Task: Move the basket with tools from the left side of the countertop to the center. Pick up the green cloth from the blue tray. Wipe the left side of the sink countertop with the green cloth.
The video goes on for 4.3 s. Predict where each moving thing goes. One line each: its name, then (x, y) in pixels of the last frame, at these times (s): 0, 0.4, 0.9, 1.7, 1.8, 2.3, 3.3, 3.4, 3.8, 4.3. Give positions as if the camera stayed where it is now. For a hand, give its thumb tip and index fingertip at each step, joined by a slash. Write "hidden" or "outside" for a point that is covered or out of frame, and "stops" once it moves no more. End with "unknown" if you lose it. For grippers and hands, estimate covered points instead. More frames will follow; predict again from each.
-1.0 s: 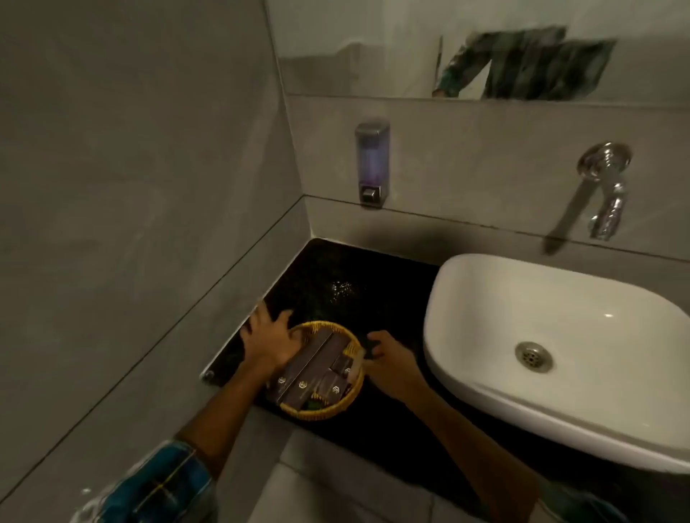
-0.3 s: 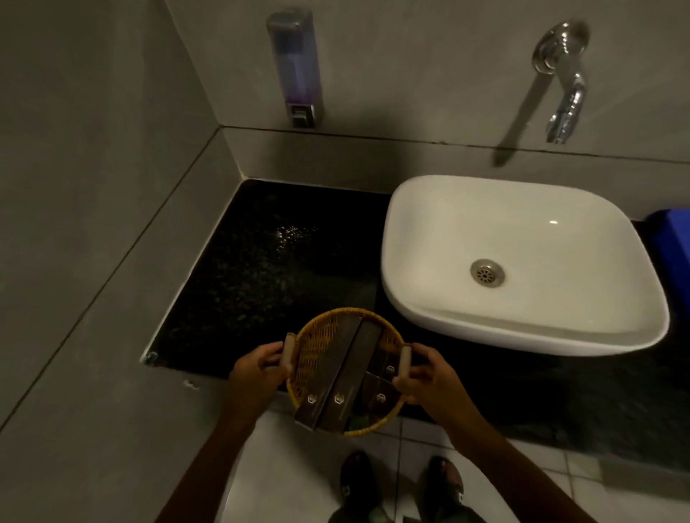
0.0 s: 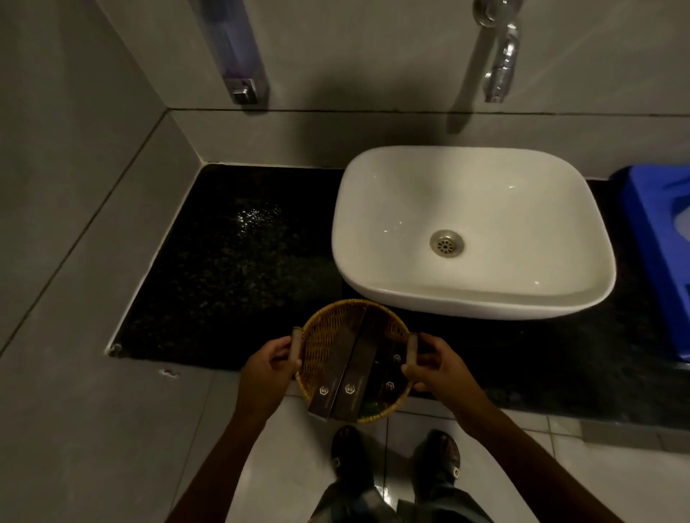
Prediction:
folded green cloth: hidden outside outside (635, 199) (480, 190) (247, 267) (286, 220) (281, 205) (276, 244) (276, 248)
left hand: (298, 364)/(289, 341) (545, 263)/(550, 244) outside (562, 180)/(539, 170) (455, 174)/(453, 175) (210, 281)/(204, 279) (186, 294)/(174, 281) (187, 295)/(175, 281) (180, 294)/(174, 281) (180, 295)/(172, 281)
right hand: (403, 373)/(416, 338) (667, 316)/(669, 310) outside (626, 192)/(662, 171) (502, 182)/(517, 159) (248, 259)/(262, 233) (262, 224)/(282, 206) (255, 206)/(276, 190) (253, 262)/(264, 239) (262, 256)/(275, 235)

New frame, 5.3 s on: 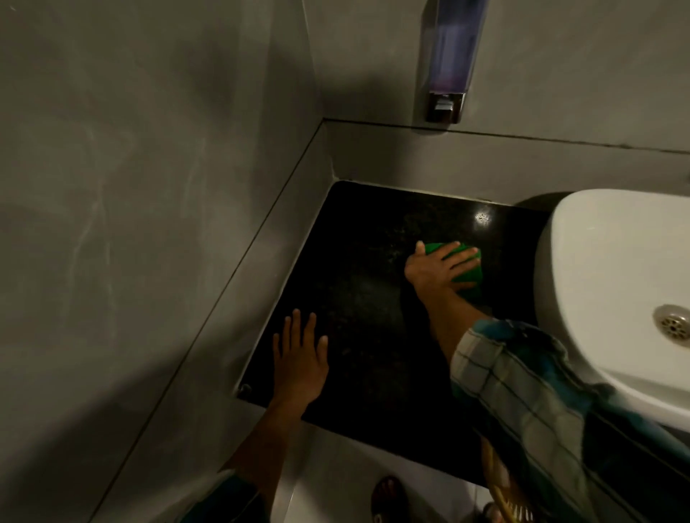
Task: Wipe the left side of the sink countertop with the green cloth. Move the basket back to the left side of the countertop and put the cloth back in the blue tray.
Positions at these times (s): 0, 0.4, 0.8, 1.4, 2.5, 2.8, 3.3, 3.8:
round yellow wicker basket with tools: (507, 491) (507, 491) (558, 473) (390, 358) (400, 354) (400, 354) (400, 354) hidden
folded green cloth: (453, 266) (455, 271) (455, 271) (455, 271) (449, 266) (453, 264) outside outside
left hand: (321, 336)/(310, 311) (421, 358)/(415, 335) (521, 449)/(490, 411) (340, 335)/(330, 317) (433, 261)/(415, 251) (460, 259)/(437, 257) outside outside
right hand: (417, 248)/(453, 248) (513, 351)/(512, 326) outside (456, 366)/(455, 345) (463, 266)/(474, 273) (470, 272)/(471, 272) outside outside

